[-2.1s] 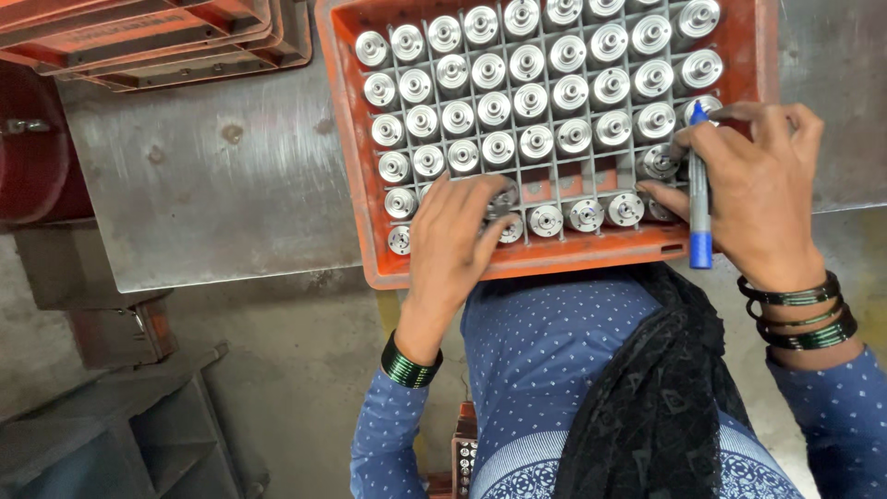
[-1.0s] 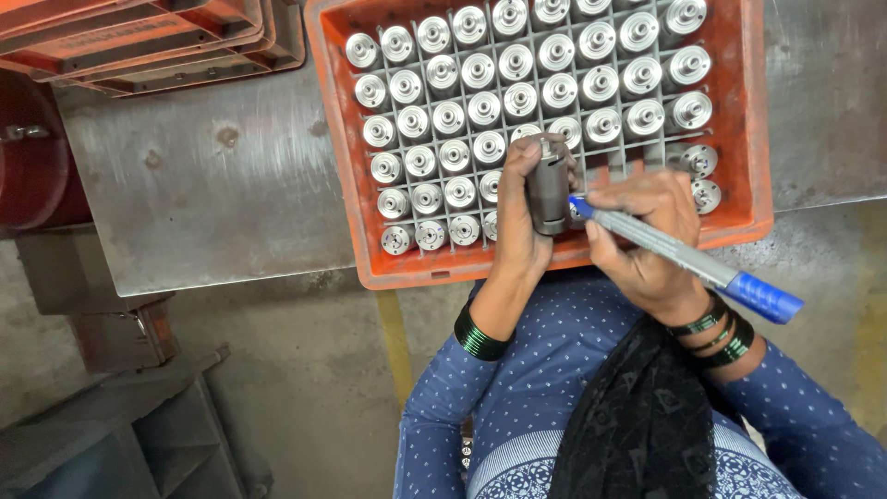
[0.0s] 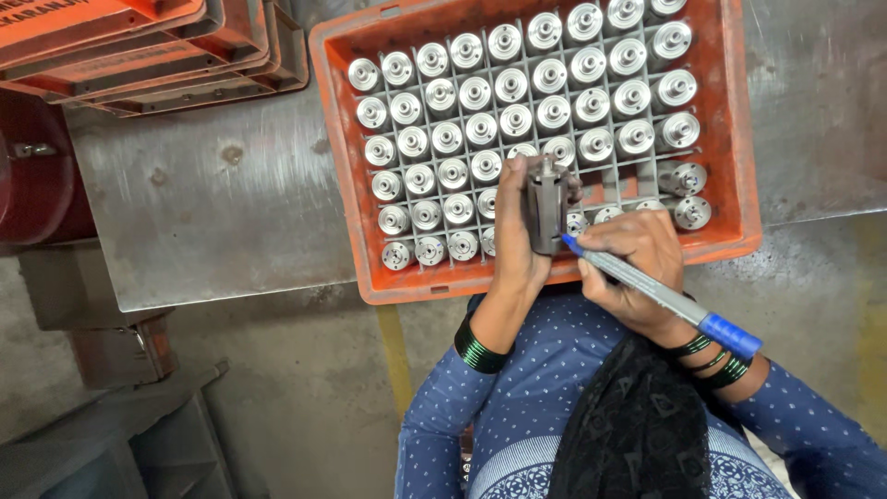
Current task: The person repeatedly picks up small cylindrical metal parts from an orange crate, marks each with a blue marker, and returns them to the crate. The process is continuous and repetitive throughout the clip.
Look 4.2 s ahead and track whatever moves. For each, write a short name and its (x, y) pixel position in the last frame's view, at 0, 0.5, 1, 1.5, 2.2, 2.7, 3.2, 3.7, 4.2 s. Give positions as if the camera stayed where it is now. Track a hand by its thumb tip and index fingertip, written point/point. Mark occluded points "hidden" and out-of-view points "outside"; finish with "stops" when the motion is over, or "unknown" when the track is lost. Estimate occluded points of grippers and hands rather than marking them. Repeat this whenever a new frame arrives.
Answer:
blue marker: (660, 294) (728, 204) (747, 186) (657, 232) (662, 302) (678, 284) (788, 218) (639, 235) (737, 217)
cylindrical metal part: (546, 207) (527, 218) hidden hidden hidden hidden hidden hidden (527, 197)
cylindrical metal part: (685, 179) (681, 180) (696, 147) (542, 191) (548, 213) (551, 216) (581, 189) (577, 189) (565, 192)
cylindrical metal part: (607, 216) (607, 216) (607, 216) (607, 216) (607, 216) (607, 216) (607, 216) (608, 221) (635, 197)
left hand: (518, 160)/(544, 161) (530, 234)/(530, 203) (556, 170)/(555, 141) (511, 157)/(549, 161) (530, 174)/(556, 170) (513, 166)/(547, 173) (598, 210)/(577, 174) (574, 210)/(573, 168) (561, 172)/(546, 135)
right hand: (577, 249)/(589, 233) (679, 195)/(702, 159) (667, 203)/(712, 128) (610, 198)/(646, 157) (579, 255)/(597, 242) (586, 239)/(609, 227) (714, 180)/(742, 159) (598, 246)/(606, 194) (638, 230)/(692, 180)

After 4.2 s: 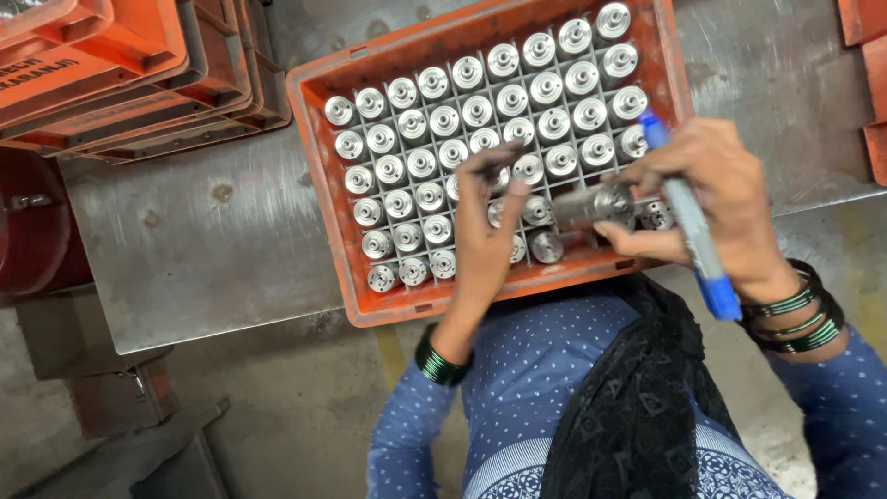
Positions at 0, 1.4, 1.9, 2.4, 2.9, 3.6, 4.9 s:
blue marker: (689, 218) (656, 276) (634, 307) (656, 299) (668, 231) (655, 267) (646, 308)
cylindrical metal part: (595, 207) (534, 224) (529, 227) (534, 226) (584, 222) hidden (570, 197)
cylindrical metal part: (615, 220) (615, 220) (615, 220) (615, 220) (614, 222) (564, 201) (539, 224)
left hand: (528, 188)/(511, 155) (521, 188)/(538, 185) (510, 184)/(533, 188) (518, 187)/(529, 186) (570, 235)/(591, 204) (499, 173)/(542, 160) (516, 177)/(545, 181)
right hand: (603, 236)/(645, 187) (567, 242)/(585, 229) (557, 262)/(569, 248) (572, 260)/(586, 245) (615, 237)/(633, 193) (575, 263)/(617, 225) (570, 267)/(584, 251)

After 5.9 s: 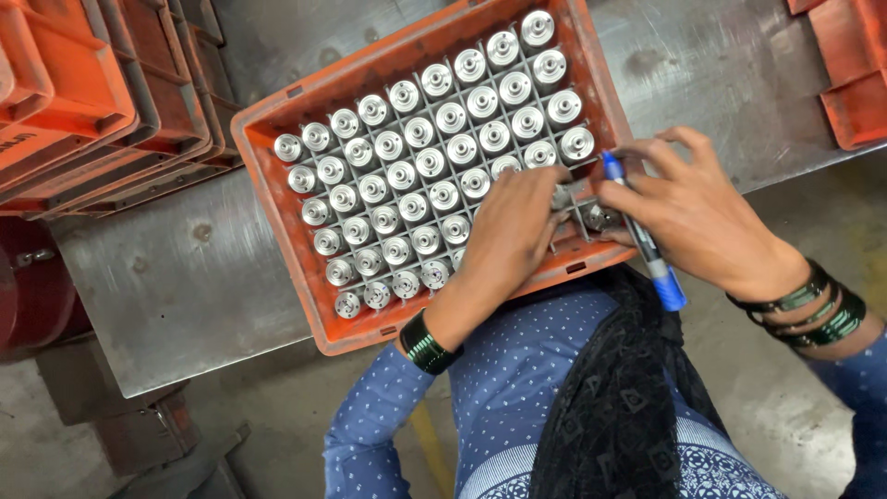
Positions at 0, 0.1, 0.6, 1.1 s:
blue marker: (642, 231) (631, 231) (639, 294) (631, 288)
cylindrical metal part: (599, 215) (596, 217) (519, 219) (495, 229)
left hand: (568, 215)/(562, 178) (554, 211)/(538, 173) (470, 193)/(514, 178) (474, 191)/(491, 187)
right hand: (619, 223)/(610, 196) (615, 222)/(595, 194) (577, 319)/(607, 272) (540, 263)/(554, 240)

